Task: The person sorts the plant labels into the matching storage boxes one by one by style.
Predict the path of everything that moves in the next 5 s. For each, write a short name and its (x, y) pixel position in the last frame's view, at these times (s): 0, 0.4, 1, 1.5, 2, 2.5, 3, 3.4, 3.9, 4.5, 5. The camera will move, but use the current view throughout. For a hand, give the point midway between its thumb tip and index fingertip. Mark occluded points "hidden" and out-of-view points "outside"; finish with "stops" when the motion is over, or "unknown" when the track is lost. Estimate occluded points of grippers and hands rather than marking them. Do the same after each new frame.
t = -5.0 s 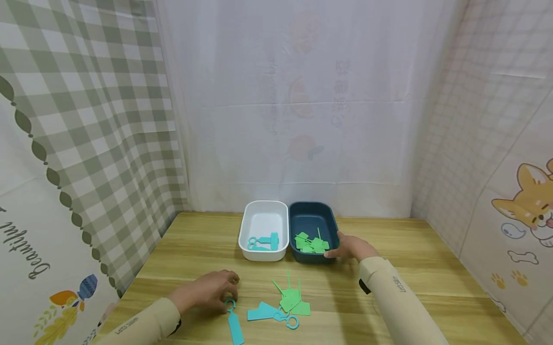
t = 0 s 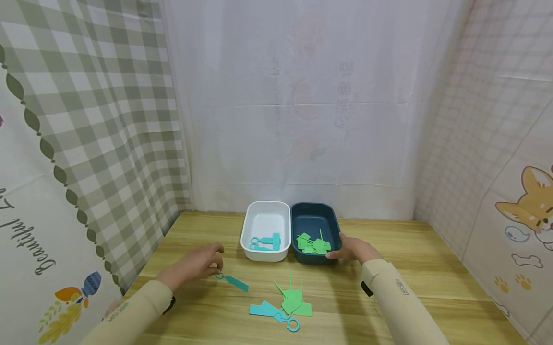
turquoise ring-top plant label: (233, 282) (237, 260) (251, 234) (259, 230) (266, 240) stops
left hand: (223, 275) (226, 257) (241, 233) (250, 231) (260, 239) (263, 243) (261, 252) (267, 260) (274, 270) (278, 279) (282, 290)

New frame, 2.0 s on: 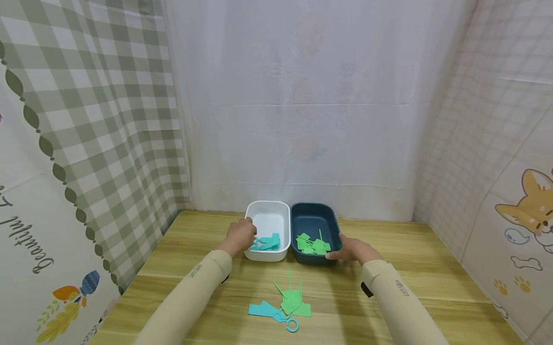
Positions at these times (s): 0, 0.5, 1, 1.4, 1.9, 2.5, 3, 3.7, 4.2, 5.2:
left hand: (259, 239) (262, 243) (260, 252) (267, 260) (274, 270) (278, 279) (282, 291) stops

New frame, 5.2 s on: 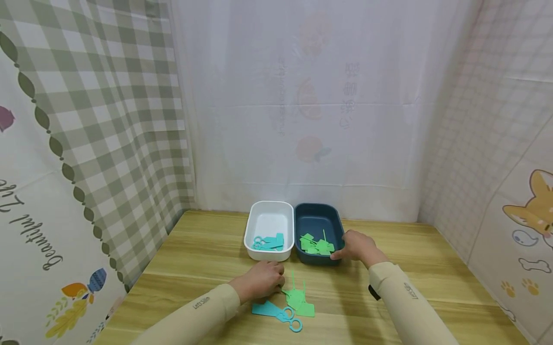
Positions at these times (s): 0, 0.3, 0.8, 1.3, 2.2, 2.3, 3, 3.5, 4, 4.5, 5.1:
green T-shaped plant label: (295, 298) (295, 293) (299, 278) (303, 260) (307, 242) (308, 242) (312, 245) hidden hidden hidden hidden
left hand: (284, 292) (282, 289) (286, 275) (291, 259) (296, 240) (299, 240) (312, 244) (306, 250) (303, 258) (297, 272) (268, 288)

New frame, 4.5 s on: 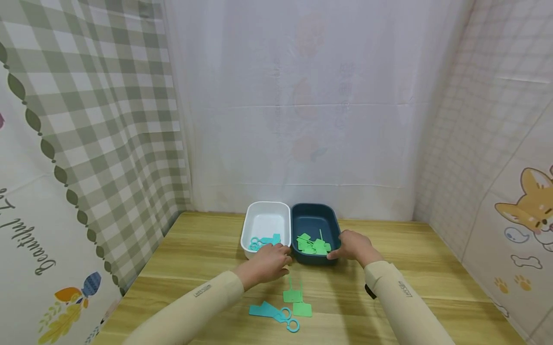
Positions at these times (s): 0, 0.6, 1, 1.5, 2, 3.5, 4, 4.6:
turquoise ring-top plant label: (264, 311) (264, 311) (264, 311) (265, 311) (266, 310) (266, 267) (264, 250) (263, 235)
left hand: (294, 272) (265, 289) (260, 308) (259, 314) (259, 312) (257, 271) (256, 255) (255, 239)

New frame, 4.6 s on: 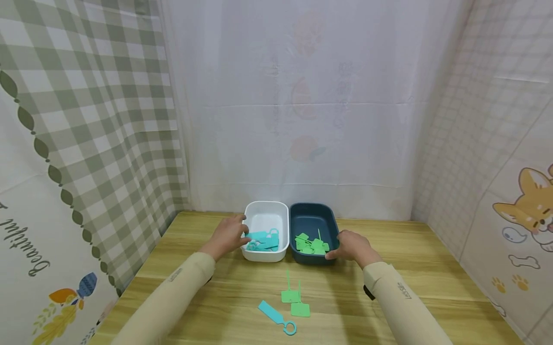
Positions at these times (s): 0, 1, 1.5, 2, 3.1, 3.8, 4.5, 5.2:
left hand: (253, 239) (259, 236) (264, 240) (265, 254) (267, 299) (269, 312) stops

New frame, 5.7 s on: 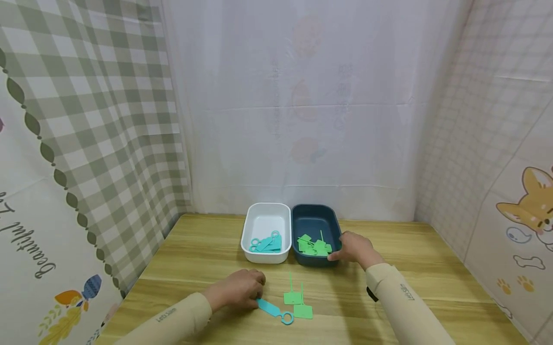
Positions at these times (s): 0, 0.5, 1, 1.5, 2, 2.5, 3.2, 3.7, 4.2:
turquoise ring-top plant label: (272, 310) (271, 310) (271, 310) (268, 304) (270, 303) (262, 301) (270, 295) stops
left hand: (261, 306) (259, 306) (261, 306) (257, 302) (276, 309) (267, 304) (255, 304) (253, 303) (257, 299)

